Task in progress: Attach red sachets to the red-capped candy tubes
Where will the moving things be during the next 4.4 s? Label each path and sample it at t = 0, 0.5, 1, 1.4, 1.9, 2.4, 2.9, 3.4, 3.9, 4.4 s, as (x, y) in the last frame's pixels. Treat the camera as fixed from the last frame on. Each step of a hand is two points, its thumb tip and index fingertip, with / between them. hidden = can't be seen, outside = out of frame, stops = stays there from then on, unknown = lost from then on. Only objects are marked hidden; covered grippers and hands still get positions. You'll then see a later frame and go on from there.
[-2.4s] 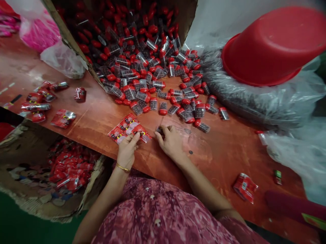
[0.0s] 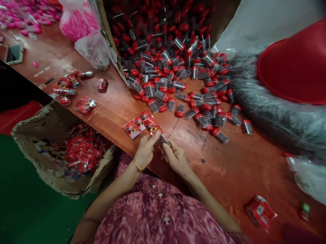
red-capped candy tube: (162, 139) (158, 137) (110, 138) hidden hidden hidden hidden hidden hidden hidden
red printed sachet: (152, 126) (153, 129) (109, 137) hidden hidden hidden hidden hidden hidden hidden
red-capped candy tube: (180, 110) (180, 110) (180, 110) (177, 127) (175, 132) (182, 134) (182, 134) (177, 136) (177, 152) (175, 148)
red printed sachet: hidden hidden hidden hidden hidden (155, 119) (156, 136) (158, 133) (163, 134) (163, 135)
left hand: (162, 132)/(163, 136) (159, 134)/(164, 140) (118, 140)/(123, 142) unknown
right hand: (163, 144)/(162, 150) (160, 143)/(159, 148) (158, 124)/(158, 126) (171, 132)/(175, 125) (171, 140)/(172, 136) (160, 120)/(157, 125) (159, 137)/(157, 144) (181, 135)/(174, 131) (178, 152)/(177, 159) (174, 146)/(175, 153)

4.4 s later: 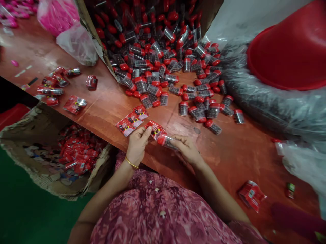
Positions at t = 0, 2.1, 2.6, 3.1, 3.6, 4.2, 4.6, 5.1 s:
red-capped candy tube: (183, 108) (167, 127) (169, 126) (166, 122) (166, 122) (173, 127) (171, 139) (167, 142)
red printed sachet: hidden hidden hidden (147, 118) (152, 122) (148, 131) (150, 129) (151, 132)
red-capped candy tube: (197, 114) (179, 118) stops
left hand: (155, 127)/(153, 131) (99, 131)/(98, 128) (142, 116)/(144, 115) (149, 122)/(152, 118) (149, 125)/(148, 123) (152, 129)/(148, 132) (152, 125)/(149, 131) (154, 128)/(150, 137)
right hand: (167, 141)/(170, 147) (168, 133)/(168, 125) (169, 131)/(169, 125) (154, 120)/(157, 119) (158, 122)/(162, 132) (167, 132)/(173, 126) (173, 141)/(168, 141) (171, 143)/(167, 145)

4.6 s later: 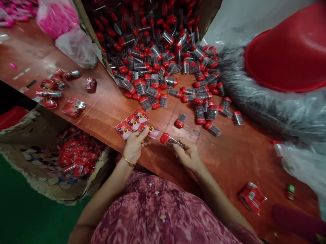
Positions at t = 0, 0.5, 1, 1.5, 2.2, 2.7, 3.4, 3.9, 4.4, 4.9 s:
red-capped candy tube: (171, 142) (166, 145) (167, 146) (165, 143) (154, 138) (136, 135) hidden hidden hidden hidden
red printed sachet: (149, 131) (150, 135) (152, 134) (153, 130) (146, 128) (137, 131) hidden hidden hidden hidden
red-capped candy tube: (180, 121) (180, 121) (180, 121) (180, 121) (180, 121) (180, 121) (170, 130) (167, 133) (171, 131) (171, 131)
red printed sachet: hidden hidden hidden hidden hidden hidden hidden hidden (151, 124) (145, 136)
left hand: (151, 128)/(148, 133) (154, 131)/(149, 140) (152, 130)/(149, 138) (160, 138)/(159, 134) (155, 132)/(154, 137) (144, 135)/(145, 139) (121, 126)/(120, 120) (143, 120)/(144, 117) (150, 129)/(150, 134) (147, 133)/(145, 135)
right hand: (173, 144)/(168, 143) (171, 146)/(166, 147) (171, 147)/(166, 147) (167, 144)/(162, 144) (158, 142)/(156, 141) (149, 137)/(153, 141) (165, 133)/(169, 126) (162, 131)/(161, 125) (157, 126)/(156, 132) (162, 138)/(158, 136)

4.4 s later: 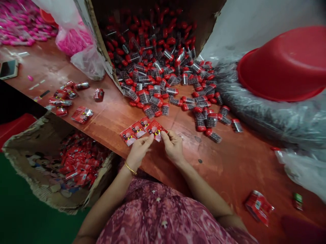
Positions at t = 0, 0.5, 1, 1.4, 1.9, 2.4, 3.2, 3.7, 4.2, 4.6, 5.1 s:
red-capped candy tube: (172, 136) (172, 136) (176, 143) (174, 150) (168, 150) (165, 144) (158, 139) (151, 138) hidden hidden hidden
red printed sachet: (156, 130) (150, 141) (153, 138) (153, 139) (156, 141) (157, 135) (154, 131) (147, 136) hidden hidden hidden
red-capped candy tube: (200, 121) (200, 121) (200, 121) (200, 121) (200, 121) (200, 121) (200, 121) (200, 121) (184, 127) (176, 129) (178, 128)
left hand: (155, 134)/(154, 140) (153, 138)/(149, 140) (153, 135)/(150, 140) (154, 135)/(152, 140) (158, 139)/(156, 143) (164, 144)/(161, 139) (162, 138)/(163, 144) (156, 139)/(156, 145) (82, 165)/(75, 168) (148, 125)/(147, 122) (151, 125)/(152, 122)
right hand: (161, 132)/(160, 138) (167, 144)/(162, 142) (174, 147)/(176, 140) (179, 150)/(177, 161) (171, 147)/(175, 161) (171, 146)/(171, 157) (165, 140)/(160, 146) (152, 141)/(157, 146) (183, 131)/(182, 129) (172, 138)/(174, 134) (161, 132)/(160, 128)

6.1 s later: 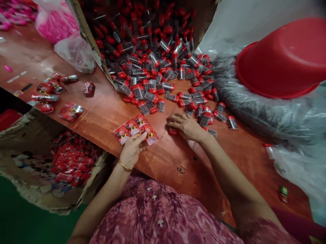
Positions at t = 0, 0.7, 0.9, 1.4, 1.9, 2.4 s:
red-capped candy tube: (173, 127) (163, 149) (163, 148) (162, 149) (161, 145) (158, 140)
left hand: (149, 133)/(145, 137) (148, 135)/(147, 139) (150, 137)/(147, 142) (149, 134)/(146, 141) (158, 140)/(154, 138) (151, 137)/(147, 138)
right hand: (176, 128)/(167, 125) (164, 153)/(163, 146) (163, 151)/(162, 143) (164, 153)/(162, 145) (159, 150)/(160, 141) (157, 146)/(157, 137)

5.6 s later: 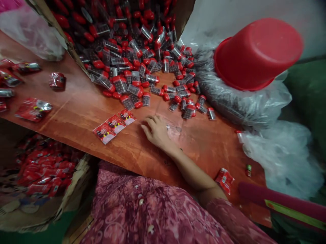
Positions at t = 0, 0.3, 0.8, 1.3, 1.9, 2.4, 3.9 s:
red-capped candy tube: (161, 127) (161, 127) (161, 127) (161, 127) (161, 127) (160, 126) (146, 138)
red printed sachet: (128, 117) (128, 117) (128, 117) (125, 120) (136, 127) (134, 132) (133, 128)
right hand: (142, 125)/(142, 121) (127, 119)/(126, 115) (129, 123)/(128, 118) (132, 121)/(128, 119) (143, 126)/(145, 136) (152, 133)/(150, 129) (152, 139)/(147, 139)

